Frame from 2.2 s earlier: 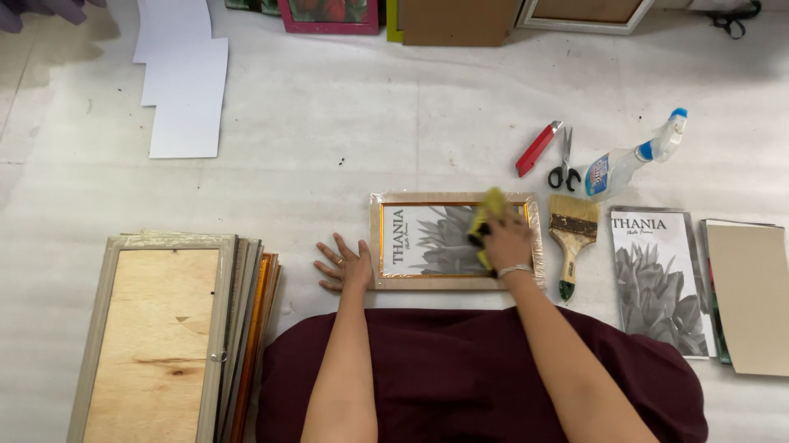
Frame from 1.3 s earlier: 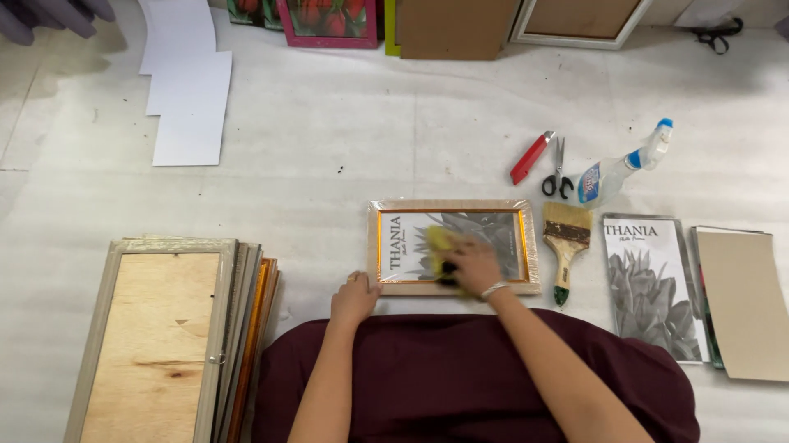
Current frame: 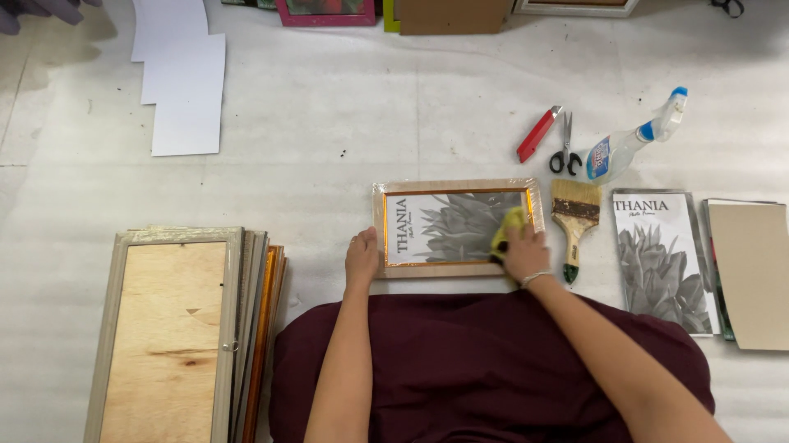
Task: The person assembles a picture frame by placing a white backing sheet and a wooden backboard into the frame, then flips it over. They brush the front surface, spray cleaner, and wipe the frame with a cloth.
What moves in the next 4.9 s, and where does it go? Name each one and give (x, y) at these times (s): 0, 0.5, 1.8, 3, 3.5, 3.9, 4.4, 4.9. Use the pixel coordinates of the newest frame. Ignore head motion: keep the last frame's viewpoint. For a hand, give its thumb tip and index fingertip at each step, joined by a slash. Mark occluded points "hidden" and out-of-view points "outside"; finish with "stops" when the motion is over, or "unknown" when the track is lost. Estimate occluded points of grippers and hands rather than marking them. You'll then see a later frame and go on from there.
yellow and black cloth: (508, 234) (384, 255) (476, 216) (447, 200) (526, 208) (409, 214) (481, 223) (470, 224)
left hand: (371, 225)/(370, 232) (362, 223)/(364, 233) (360, 226)/(370, 234) (354, 222)/(372, 235) (357, 223)/(372, 236) (355, 223)/(372, 236) (349, 224)/(372, 235) (349, 224)/(372, 236)
right hand: (505, 251)/(510, 230) (389, 276)/(378, 254) (470, 220)/(473, 193) (444, 204)/(444, 178) (511, 209)/(529, 187) (396, 234)/(399, 214) (482, 238)/(476, 217) (450, 235)/(460, 213)

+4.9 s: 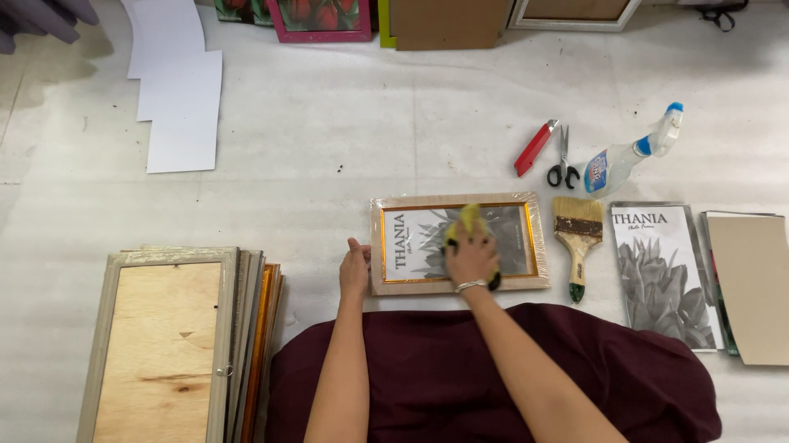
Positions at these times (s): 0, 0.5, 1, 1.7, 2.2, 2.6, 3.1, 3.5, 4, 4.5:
yellow and black cloth: (470, 236) (424, 252) (521, 244) (400, 267) (525, 250) (416, 264) (453, 269) (544, 257) (405, 263) (486, 234)
right hand: (450, 248)/(460, 225) (429, 271)/(416, 245) (508, 254)/(520, 229) (420, 287)/(401, 270) (521, 258)/(527, 247) (410, 287)/(410, 266) (471, 277)/(453, 269) (557, 268)/(543, 253) (416, 279)/(399, 261) (489, 246)/(479, 219)

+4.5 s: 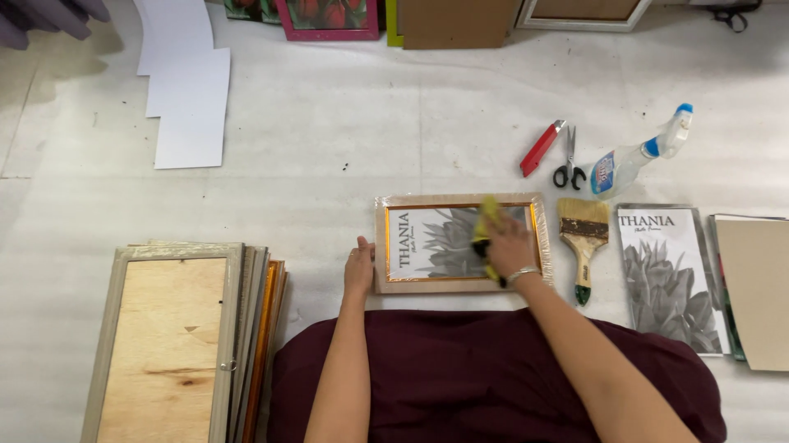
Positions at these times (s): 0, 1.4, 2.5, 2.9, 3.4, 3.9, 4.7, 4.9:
yellow and black cloth: (491, 234) (535, 216) (534, 224) (458, 228) (439, 243) (501, 235) (470, 248) (532, 247)
right hand: (493, 245)/(484, 219) (527, 216)/(544, 196) (529, 236)/(537, 207) (447, 242)/(453, 217) (445, 257)/(432, 231) (490, 246)/(502, 222) (472, 265)/(468, 240) (528, 256)/(541, 231)

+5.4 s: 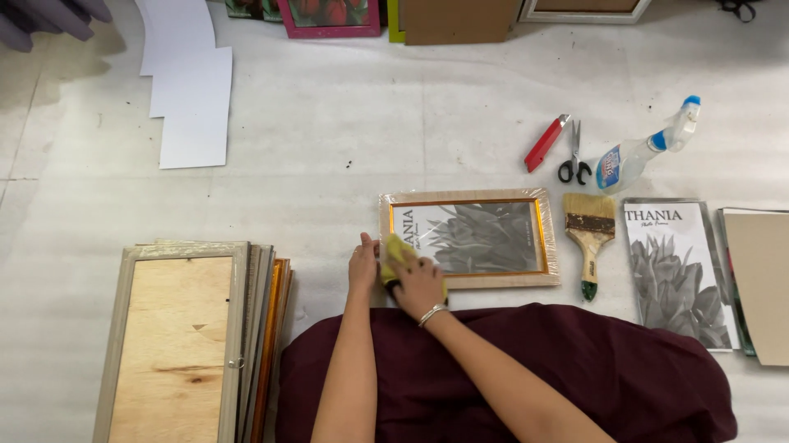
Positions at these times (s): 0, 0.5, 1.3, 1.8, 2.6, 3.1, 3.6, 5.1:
yellow and black cloth: (399, 262) (490, 265) (394, 272) (534, 260) (406, 261) (513, 232) (397, 242) (450, 218)
right hand: (398, 289)/(393, 264) (504, 272)/(489, 265) (395, 283)/(386, 279) (555, 265)/(534, 265) (421, 280)/(402, 262) (503, 240)/(514, 217) (402, 259)/(390, 230) (454, 234)/(445, 209)

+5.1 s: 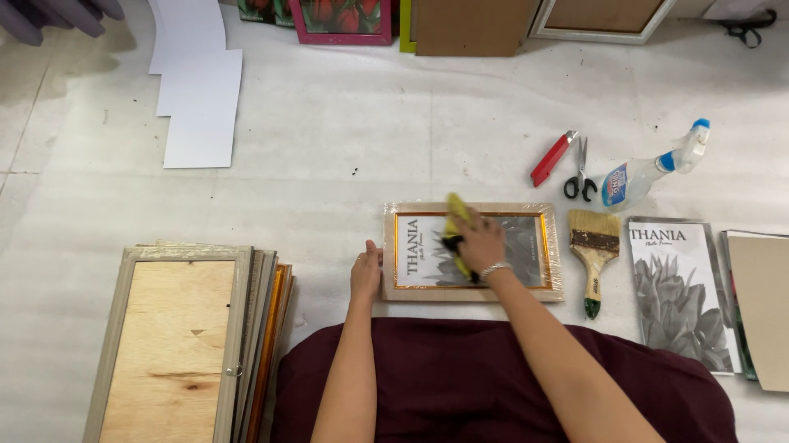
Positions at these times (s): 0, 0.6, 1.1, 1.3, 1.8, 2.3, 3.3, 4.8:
yellow and black cloth: (459, 228) (470, 241) (466, 255) (540, 255) (417, 268) (544, 274) (475, 257) (522, 238)
right hand: (462, 244)/(454, 219) (455, 248)/(472, 224) (464, 272)/(466, 250) (533, 262)/(548, 237) (413, 299)/(406, 266) (554, 279)/(538, 268) (483, 269)/(471, 246) (511, 250)/(527, 222)

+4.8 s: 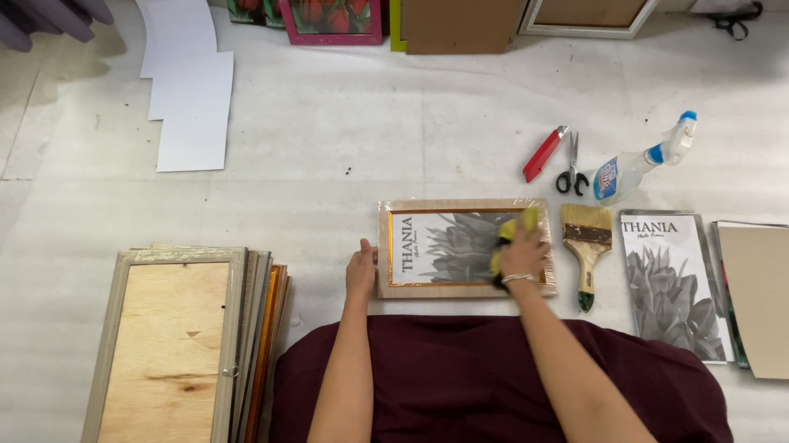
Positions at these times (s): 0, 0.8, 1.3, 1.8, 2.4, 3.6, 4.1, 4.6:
yellow and black cloth: (515, 235) (483, 224) (478, 219) (424, 227) (486, 219) (448, 241) (461, 252) (455, 255)
left hand: (363, 238)/(380, 252) (362, 238)/(380, 251) (364, 237)/(379, 251) (362, 237)/(377, 251) (364, 237)/(377, 250) (366, 236)/(378, 250) (369, 239)/(378, 250) (402, 263)/(384, 249)
right hand: (505, 247)/(520, 219) (488, 241)/(479, 208) (472, 231)/(479, 203) (429, 244)/(415, 212) (473, 229)/(488, 202) (445, 262)/(444, 229) (470, 274)/(466, 239) (443, 273)/(460, 245)

